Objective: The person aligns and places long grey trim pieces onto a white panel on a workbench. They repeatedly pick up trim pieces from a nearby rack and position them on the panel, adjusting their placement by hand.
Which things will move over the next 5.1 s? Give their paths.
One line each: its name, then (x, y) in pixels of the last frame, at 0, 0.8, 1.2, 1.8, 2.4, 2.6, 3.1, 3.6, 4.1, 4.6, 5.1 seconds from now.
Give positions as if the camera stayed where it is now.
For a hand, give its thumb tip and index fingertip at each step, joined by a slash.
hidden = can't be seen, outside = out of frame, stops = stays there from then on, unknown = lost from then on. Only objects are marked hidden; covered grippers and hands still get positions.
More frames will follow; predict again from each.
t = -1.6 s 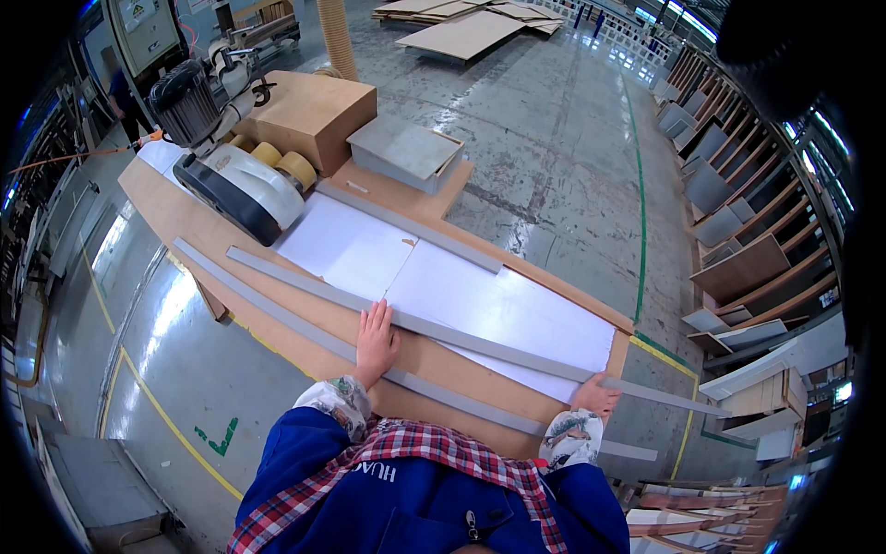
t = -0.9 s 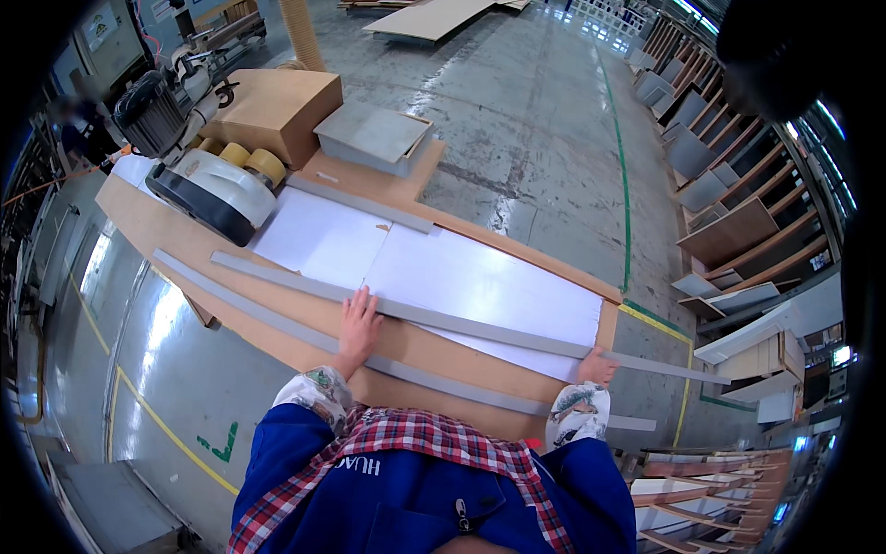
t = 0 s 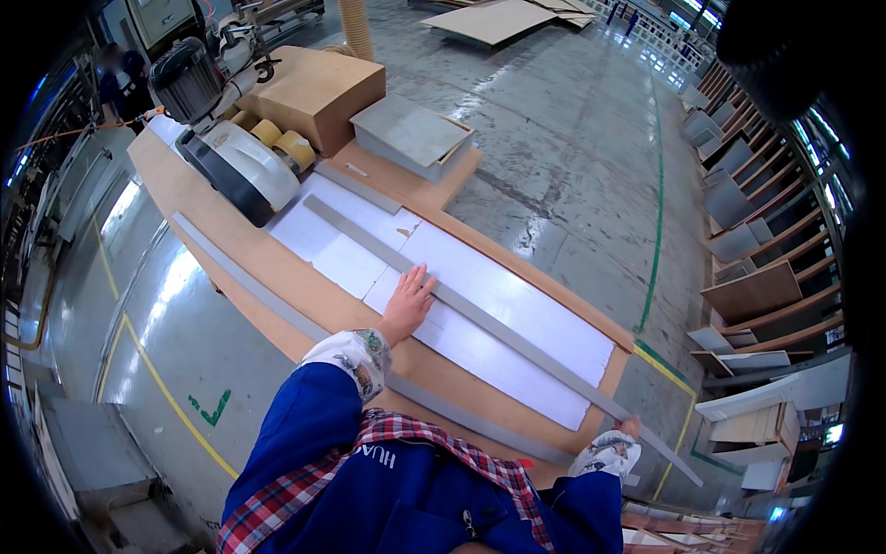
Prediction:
long grey trim strip: (507, 335) (506, 330) (512, 322) (525, 293) (520, 286) (517, 290) (517, 285) (501, 264) (523, 279) stops
long grey trim strip: (399, 384) (399, 384) (399, 384) (399, 384) (399, 384) (399, 384) (399, 384) (399, 384) (422, 398) (463, 376) (499, 385)
right hand: (639, 413)/(626, 416) (620, 421)/(623, 423) (644, 416)/(636, 417) (657, 378)/(652, 375) (631, 361)/(624, 358) (623, 349)/(618, 346) (601, 339)/(595, 338) (487, 366)/(492, 366) (456, 421)/(458, 398) (566, 417)/(571, 399) (606, 421)/(623, 418)

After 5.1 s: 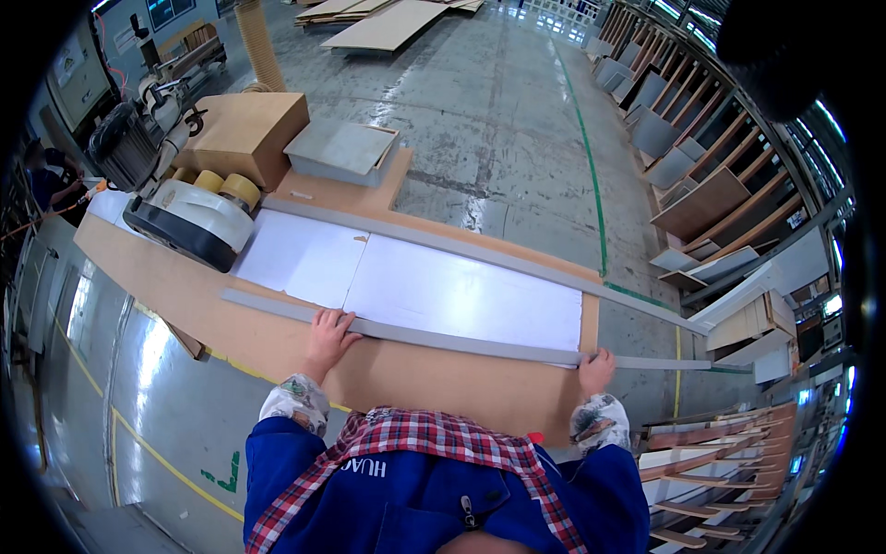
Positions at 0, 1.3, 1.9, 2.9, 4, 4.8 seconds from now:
long grey trim strip: (464, 345) (474, 331) (460, 327) stops
left hand: (358, 336)/(352, 315) (366, 316)/(349, 296) stops

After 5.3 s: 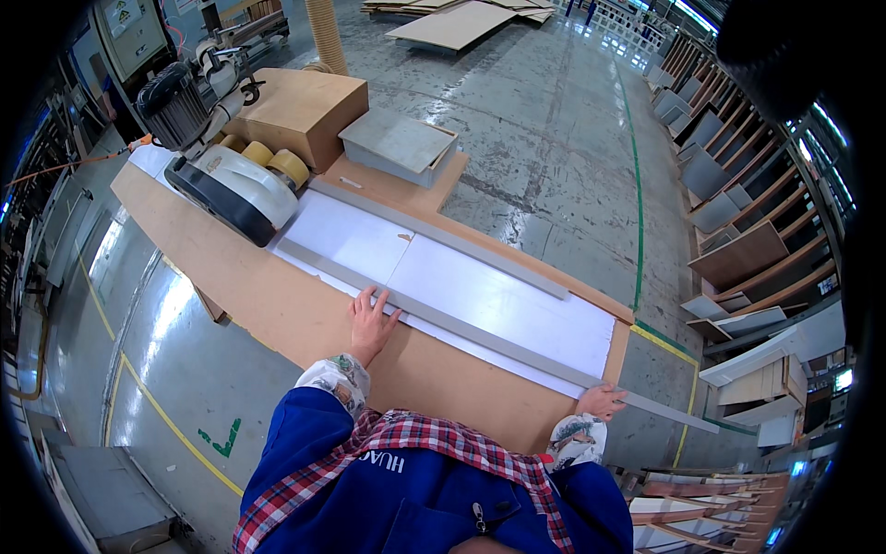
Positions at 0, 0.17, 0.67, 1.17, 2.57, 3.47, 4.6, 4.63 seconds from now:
long grey trim strip: (491, 342) (491, 342) (491, 342) (492, 342) (519, 312) (520, 306) (508, 277) (507, 276)
left hand: (398, 313)/(386, 292) (397, 313)/(387, 293) (397, 314)/(390, 295) (398, 313)/(391, 295) (444, 292)/(436, 270) (448, 287)/(444, 264) (453, 265)/(429, 238) (453, 265)/(429, 238)
right hand: (613, 386)/(628, 393) (613, 386)/(628, 393) (613, 386)/(628, 394) (613, 386)/(628, 393) (633, 368)/(645, 377) (649, 367)/(644, 366) (625, 329)/(620, 327) (623, 327)/(619, 325)

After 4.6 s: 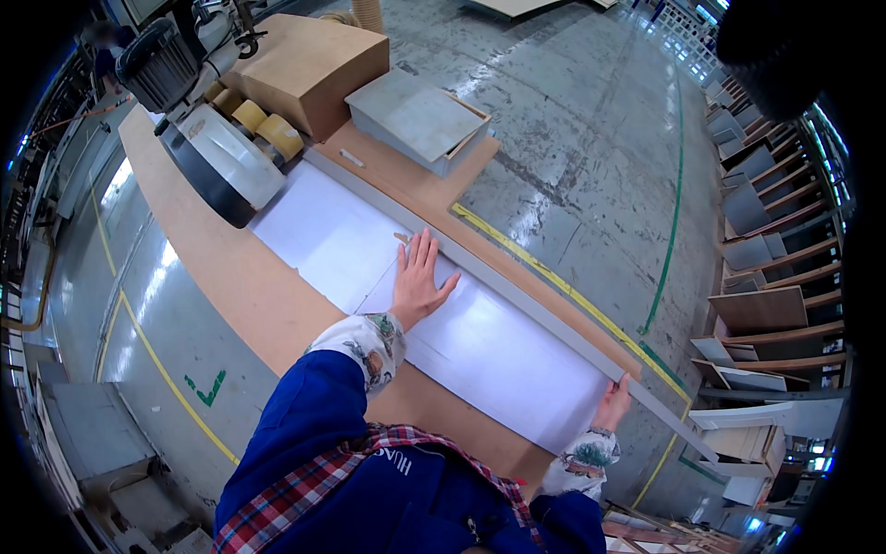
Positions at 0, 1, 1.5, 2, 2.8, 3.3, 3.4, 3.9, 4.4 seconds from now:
long grey trim strip: (516, 298) (494, 280) (542, 299) (556, 364) stops
left hand: (455, 277)/(433, 239) (456, 280)/(439, 246) (450, 272)/(453, 250) (461, 427)/(477, 408) outside/(504, 544) outside outside outside outside
right hand: (628, 376)/(625, 371) (517, 356)/(510, 362) (437, 495)/(432, 494) (421, 546)/(422, 544) outside outside outside outside outside

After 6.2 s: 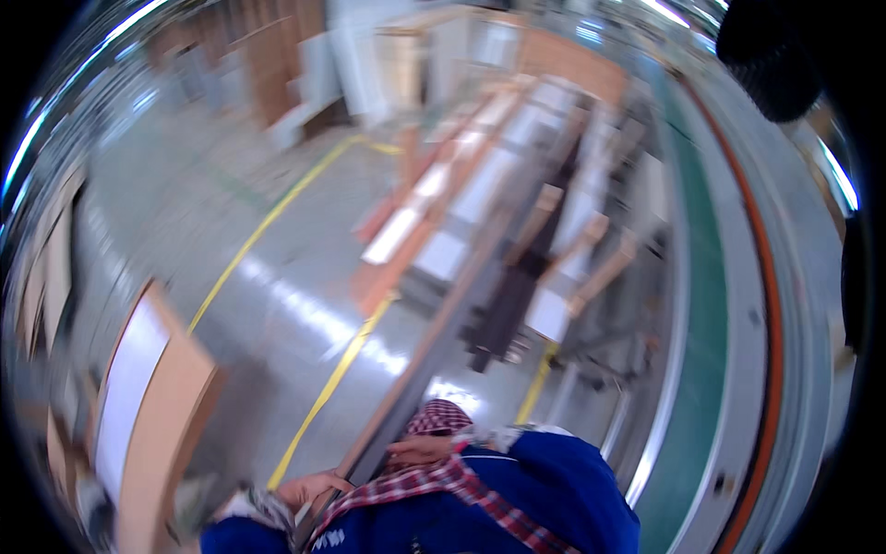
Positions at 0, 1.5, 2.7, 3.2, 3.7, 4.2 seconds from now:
bundle of grey trim strips: (440, 339) (136, 473) (143, 454) (144, 467) stops
long grey trim strip: hidden hidden hidden (81, 395) (114, 366) (94, 341)
left hand: (345, 491)/(358, 483) (155, 537)/(138, 517) (135, 494)/(123, 482) (125, 435)/(127, 442) (146, 385)/(140, 382) (118, 362)/(113, 360)
right hand: (400, 432)/(381, 438) (185, 317)/(177, 325) (164, 383)/(157, 372) (185, 303)/(194, 296) (256, 223)/(273, 209) (224, 229)/(241, 221)

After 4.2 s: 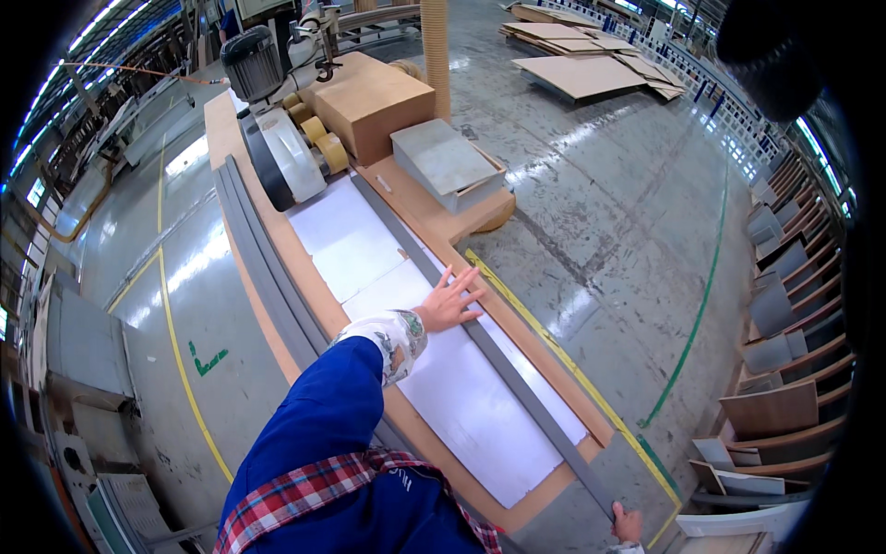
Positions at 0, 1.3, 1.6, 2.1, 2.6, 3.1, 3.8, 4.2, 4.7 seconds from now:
bundle of grey trim strips: (317, 353) (317, 353) (317, 353) (317, 353) (360, 416) (366, 409) stops
long grey trim strip: (505, 371) (350, 276) (208, 271) stops
long grey trim strip: hidden hidden hidden hidden (382, 411) (390, 391) (429, 384) (443, 374) (446, 374)
left hand: (476, 313)/(478, 290) (459, 280)/(452, 254) (456, 325)/(450, 299) (371, 384)/(375, 356) (367, 399)/(368, 366) (361, 385)/(362, 352) (395, 387)/(397, 361) (414, 373)/(424, 343) (414, 367)/(412, 327)
right hand: (614, 504)/(615, 521) (590, 434)/(610, 423) (532, 452)/(546, 442) (422, 479)/(448, 465) (428, 477)/(448, 461) (474, 468)/(490, 453) (568, 477)/(549, 487) (576, 480)/(562, 499) (581, 484)/(564, 499)

